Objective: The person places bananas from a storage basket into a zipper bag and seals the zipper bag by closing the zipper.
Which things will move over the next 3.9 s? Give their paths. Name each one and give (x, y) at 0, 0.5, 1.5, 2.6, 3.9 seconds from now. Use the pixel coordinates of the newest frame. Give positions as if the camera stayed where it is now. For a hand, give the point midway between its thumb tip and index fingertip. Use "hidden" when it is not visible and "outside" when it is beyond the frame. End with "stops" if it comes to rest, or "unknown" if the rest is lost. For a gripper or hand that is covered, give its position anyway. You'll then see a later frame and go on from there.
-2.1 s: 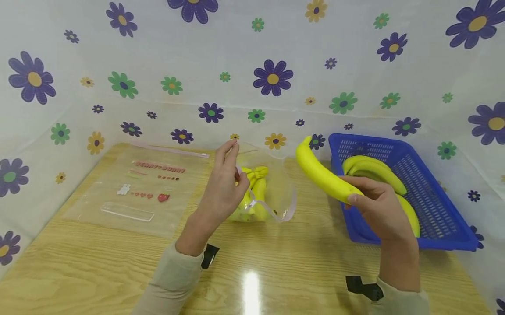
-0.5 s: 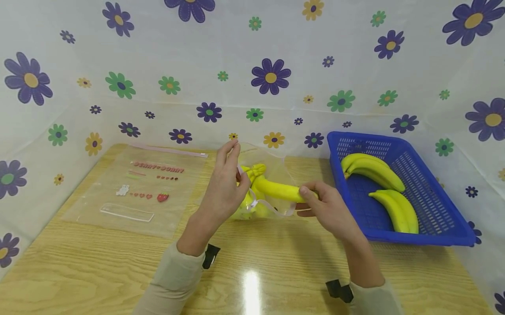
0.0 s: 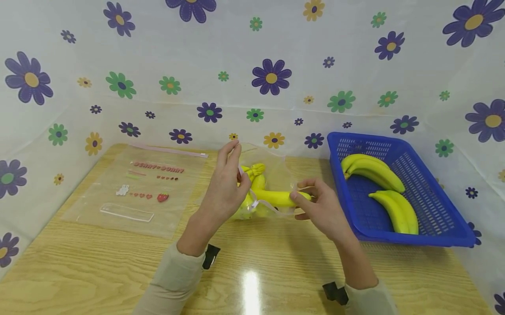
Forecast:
single yellow banana: (276, 198) (274, 199) (261, 195) (256, 190) (243, 197)
left hand: (236, 158) (235, 159) (236, 159) (240, 184) (226, 167)
right hand: (285, 188) (286, 187) (281, 190) (282, 181) (285, 163)

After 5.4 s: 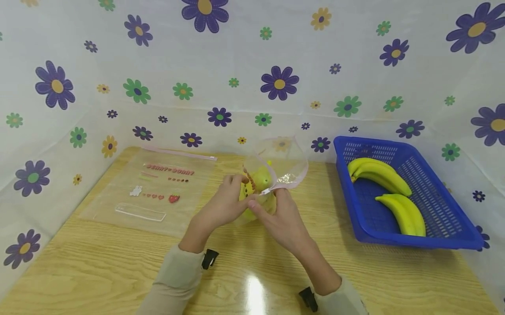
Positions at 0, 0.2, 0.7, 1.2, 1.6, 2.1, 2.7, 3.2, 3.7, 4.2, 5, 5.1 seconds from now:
single yellow banana: (261, 179) (259, 180) (262, 196) (265, 208) (268, 212) (268, 203) (265, 204) (268, 207) (265, 211) (270, 209) stops
clear zipper bag with pink print: (270, 179) (268, 180) (268, 188) (268, 195) (269, 200) (271, 188) (269, 189) (269, 194) (267, 195) (271, 192) stops
left hand: (245, 188) (243, 194) (237, 193) (227, 182) (232, 187) (223, 184) (226, 174) (213, 171) (211, 161) (209, 158) stops
right hand: (250, 186) (258, 194) (281, 170) (287, 170) (291, 170) (311, 166) (309, 163) (318, 162) (313, 164) (319, 166) (322, 162) (322, 162)

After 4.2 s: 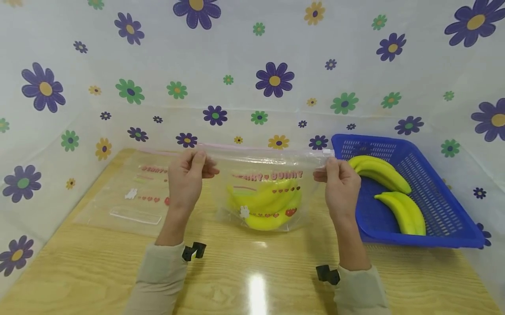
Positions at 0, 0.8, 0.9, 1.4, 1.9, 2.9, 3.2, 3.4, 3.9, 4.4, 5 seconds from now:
clear zipper bag with pink print: (265, 190) (264, 188) (264, 187) (264, 188) (264, 190) (253, 187) (253, 187) (253, 187) (253, 187) (254, 188) (257, 190)
left hand: (203, 155) (204, 151) (203, 151) (203, 148) (203, 154) (289, 181) (287, 184) (286, 185) (279, 180) (280, 180) (268, 171)
right hand: (314, 163) (316, 159) (316, 159) (316, 161) (317, 163) (298, 178) (292, 186) (291, 186) (293, 181) (286, 181) (298, 174)

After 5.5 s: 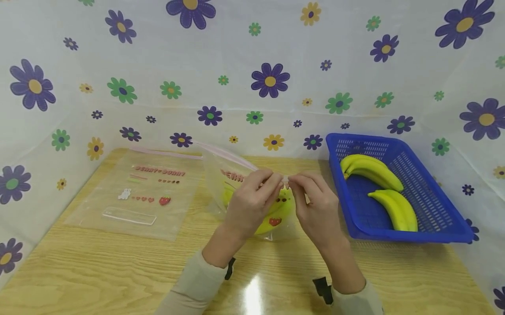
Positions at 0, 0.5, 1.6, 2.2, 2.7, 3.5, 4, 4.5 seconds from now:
clear zipper bag with pink print: (254, 193) (259, 195) (263, 197) stops
left hand: (273, 179) (259, 172) (254, 170) (249, 167) (245, 165) (236, 162) unknown

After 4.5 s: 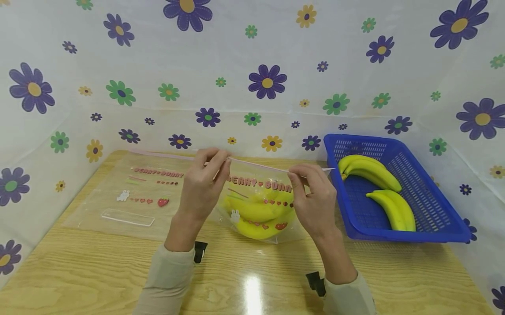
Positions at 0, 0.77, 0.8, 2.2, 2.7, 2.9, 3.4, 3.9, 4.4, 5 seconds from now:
single yellow banana: (258, 213) (258, 212) (258, 212) (259, 213) (260, 214) (261, 215) (261, 213) (261, 213) (261, 208) (261, 193)
clear zipper bag with pink print: (261, 198) (262, 197) (262, 197) (262, 198) (263, 198) (263, 198) (261, 194) (259, 194) (262, 188) (261, 182)
left hand: (224, 159) (218, 157) (217, 157) (202, 152) (203, 153) (214, 163) (218, 172) (217, 172) (222, 178) (224, 183)

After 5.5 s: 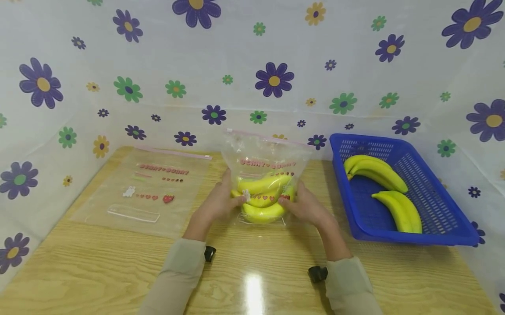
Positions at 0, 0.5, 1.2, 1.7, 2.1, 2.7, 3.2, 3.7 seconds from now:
single yellow banana: (264, 186) (264, 181) (261, 172) (261, 169) (259, 171) stops
left hand: (232, 180) (232, 175) (246, 180) (251, 180) (245, 182) (241, 188) (242, 188) (232, 194)
right hand: (275, 185) (273, 184) (270, 173) (268, 178) unknown

